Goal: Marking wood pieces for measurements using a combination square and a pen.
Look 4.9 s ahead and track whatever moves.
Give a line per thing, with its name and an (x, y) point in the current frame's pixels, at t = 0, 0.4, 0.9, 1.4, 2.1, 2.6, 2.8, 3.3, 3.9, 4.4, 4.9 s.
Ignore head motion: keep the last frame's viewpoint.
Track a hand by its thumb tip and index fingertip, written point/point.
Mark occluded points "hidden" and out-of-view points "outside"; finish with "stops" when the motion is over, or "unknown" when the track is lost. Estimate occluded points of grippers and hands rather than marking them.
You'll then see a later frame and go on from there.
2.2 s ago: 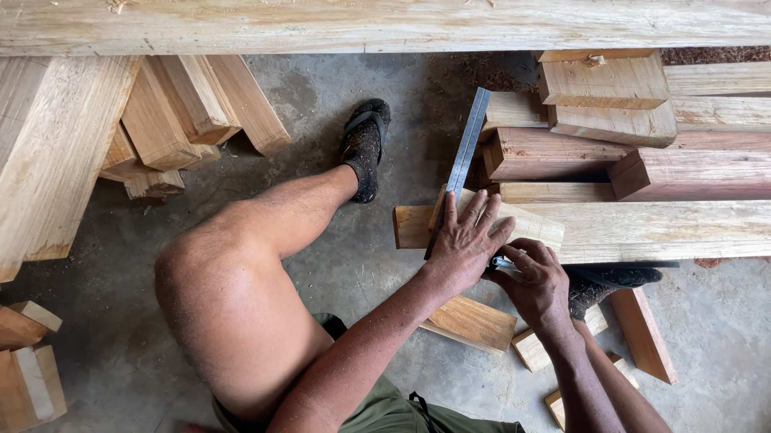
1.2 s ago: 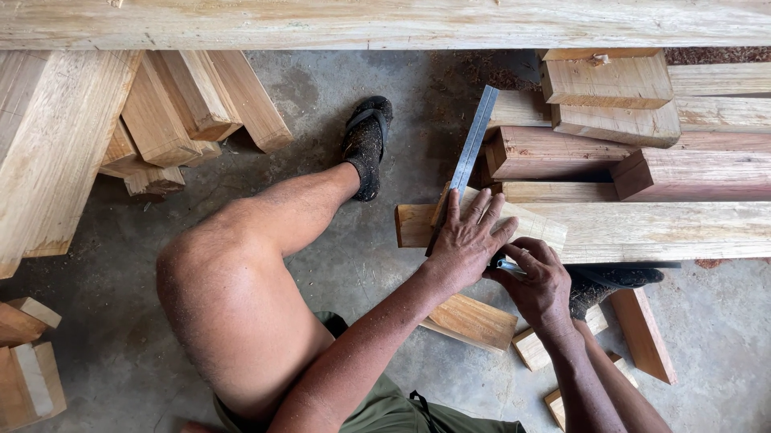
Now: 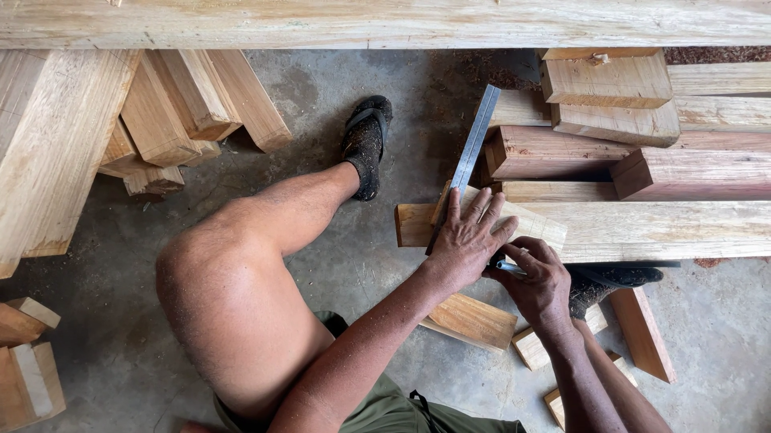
metal combination square: (463, 176) (462, 176) (461, 179) (466, 161) (469, 159) (457, 180) (461, 180) (577, 277) (680, 298) (609, 277) (548, 230)
blue pen: (510, 267) (509, 267) (531, 192) (444, 176) (445, 174) (452, 145) (542, 164) (554, 340) (682, 402) (625, 377) (546, 304)
pale cream wood block: (507, 224) (507, 223) (504, 230) (504, 221) (505, 223) (499, 225) (500, 229) (522, 221) (534, 236) (480, 229) (523, 239)
left hand: (484, 256)/(516, 218) (485, 259)/(516, 218) (479, 253)/(517, 219) (486, 247)/(498, 223) (488, 245)/(499, 227) (488, 250)/(513, 222) (481, 253)/(517, 221) (598, 344)/(586, 294) (537, 267)/(600, 209) (441, 255)/(466, 199) (532, 288)/(560, 234)
right hand: (489, 272)/(499, 244) (488, 272)/(499, 244) (536, 182)/(509, 183) (431, 189)/(451, 188) (431, 191)/(452, 188) (444, 153)/(450, 141) (516, 165)/(517, 167) (554, 326)/(537, 306) (673, 373)/(658, 337) (612, 352)/(597, 325) (539, 282)/(524, 265)

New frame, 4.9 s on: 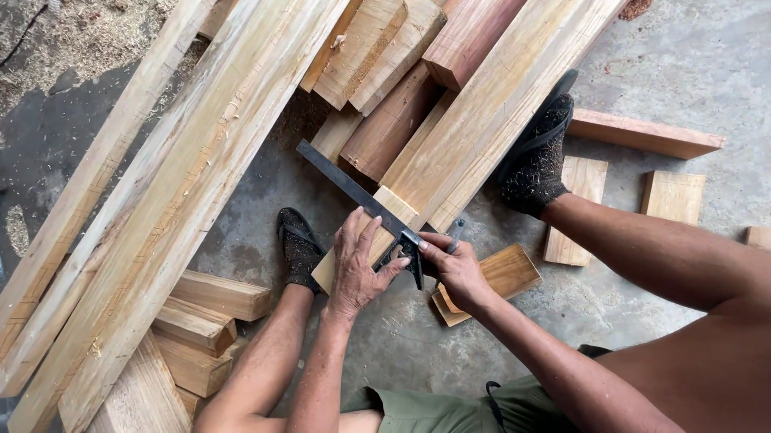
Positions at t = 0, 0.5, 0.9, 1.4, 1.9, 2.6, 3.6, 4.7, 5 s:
blue pen: (452, 245) (453, 242) (454, 242) (454, 242) (456, 241) (469, 235) (423, 223) (408, 210) (389, 193)
left hand: (407, 261)/(376, 215) (396, 248)/(399, 226) stops
right hand: (421, 242)/(410, 238) (424, 245)/(409, 234) (425, 246)/(410, 234) (425, 246)/(411, 236) (427, 246)/(412, 236) (455, 224)/(440, 228) (407, 229)/(405, 220) (394, 218)/(389, 208) (375, 200)/(374, 191)

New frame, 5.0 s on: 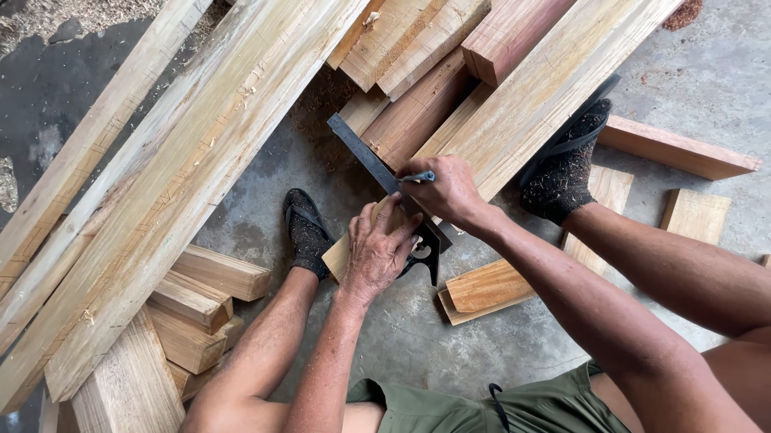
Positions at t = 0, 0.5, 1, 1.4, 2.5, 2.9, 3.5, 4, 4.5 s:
metal combination square: (398, 192) (398, 191) (501, 135) (377, 222) (354, 226) (366, 211) (369, 197) (362, 201) (361, 201)
blue pen: (417, 178) (454, 227) (557, 174) (420, 305) (427, 247) (446, 231) (455, 216) (445, 227) (446, 228)
pale cream wood block: (372, 231) (380, 228) (392, 222) (381, 221) (381, 222) (397, 213) stops
left hand: (415, 240)/(423, 218) (417, 239)/(419, 217) (394, 252)/(376, 207) (397, 240)/(401, 217) (437, 293)/(396, 211) (433, 234)/(410, 186) (450, 227)/(422, 172) (446, 233)/(414, 181) (446, 236)/(413, 184)
right hand: (401, 184)/(400, 174) (438, 236)/(431, 242) (527, 185)/(518, 176) (419, 305)/(412, 266) (432, 259)/(413, 233) (451, 239)/(430, 214) (459, 228)/(438, 203) (451, 239)/(428, 214) (450, 244)/(428, 216)

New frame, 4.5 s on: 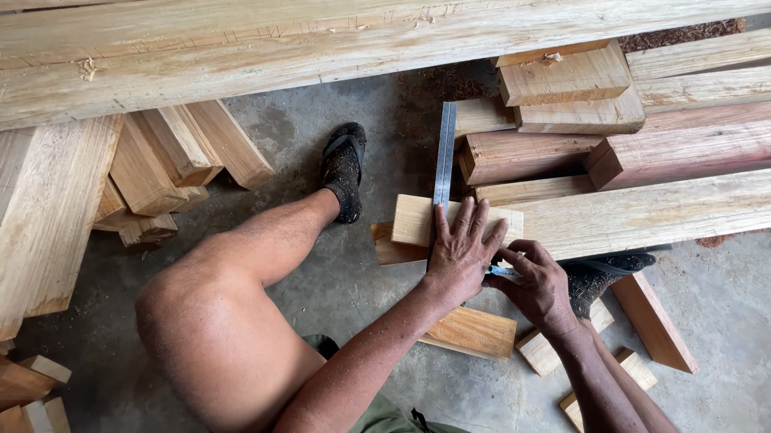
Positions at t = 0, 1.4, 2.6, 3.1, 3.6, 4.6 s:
metal combination square: (442, 192) (442, 180) (443, 185) (442, 165) (441, 191) (395, 183)
blue pen: (501, 272) (428, 189) (423, 205) (436, 164) (464, 174) (488, 225)
left hand: (486, 275)/(505, 217) (491, 250)/(503, 213) (494, 250)/(502, 216) (489, 246)/(493, 213) (484, 251)/(500, 219) (401, 188)/(390, 159)
right hand: (491, 285)/(496, 251) (421, 222)/(434, 202) (420, 227)/(429, 217) (428, 187)/(433, 180) (453, 172)/(451, 162) (496, 259)/(495, 207)

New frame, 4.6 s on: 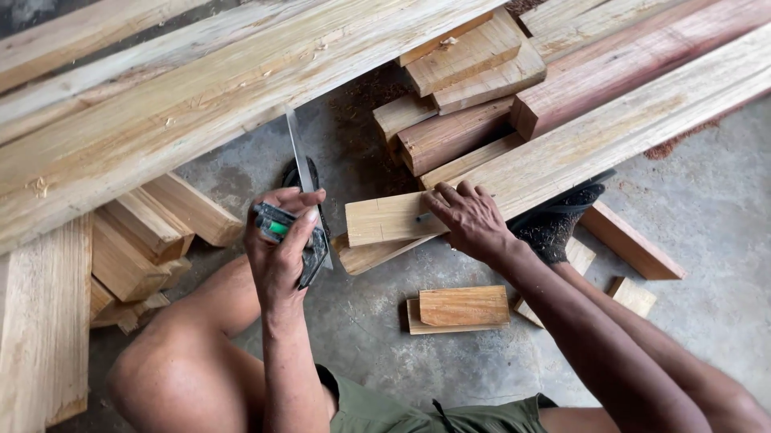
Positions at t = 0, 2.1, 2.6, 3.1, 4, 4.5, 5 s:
metal combination square: (306, 210) hidden hidden (365, 246) (402, 251) (388, 259) (329, 233)
blue pen: (425, 216) (724, 429) (650, 358) (587, 310) hidden hidden (637, 410)
pale cream wood block: (404, 218) outside outside outside hidden hidden hidden
orange-brown wood block: (463, 306) (463, 306) (463, 306) (463, 306) (463, 306) (479, 329) (626, 363)
yellowish wood block: (626, 303) (626, 303) (636, 348) (593, 303) outside stops
right hand: (443, 244)/(425, 199) (688, 430)/(738, 432) (612, 352)/(658, 357) (549, 314)/(612, 307) (597, 397)/(640, 421) (522, 356)/(523, 325) (635, 403)/(613, 395)

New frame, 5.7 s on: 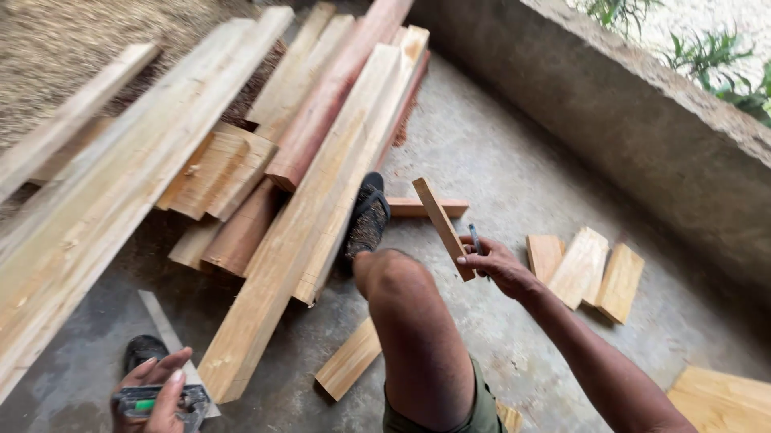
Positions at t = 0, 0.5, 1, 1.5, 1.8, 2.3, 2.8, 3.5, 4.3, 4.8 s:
metal combination square: (178, 373) (126, 424) outside (196, 335) (244, 310) (262, 305) (250, 311) stops
blue pen: (476, 244) (348, 186) (250, 321) (314, 245) (317, 333) (338, 321) (330, 325) stops
orange-brown wood block: (443, 229) (271, 208) (206, 376) (252, 325) (252, 325) (252, 325) (238, 331) stops
left hand: (174, 380)/(154, 373) (138, 418)/(103, 407) (122, 430)/(86, 426) (210, 363)/(179, 359) (252, 326)/(229, 323) (269, 373)/(209, 343) (277, 345)/(259, 319) (279, 340)/(268, 321) stops
right hand: (460, 259)/(453, 243) (351, 240)/(343, 172) (289, 332)/(247, 307) (285, 285)/(278, 273) (297, 325)/(278, 330) (309, 337)/(292, 330) (304, 338)/(294, 331) (303, 334)/(287, 325) stops

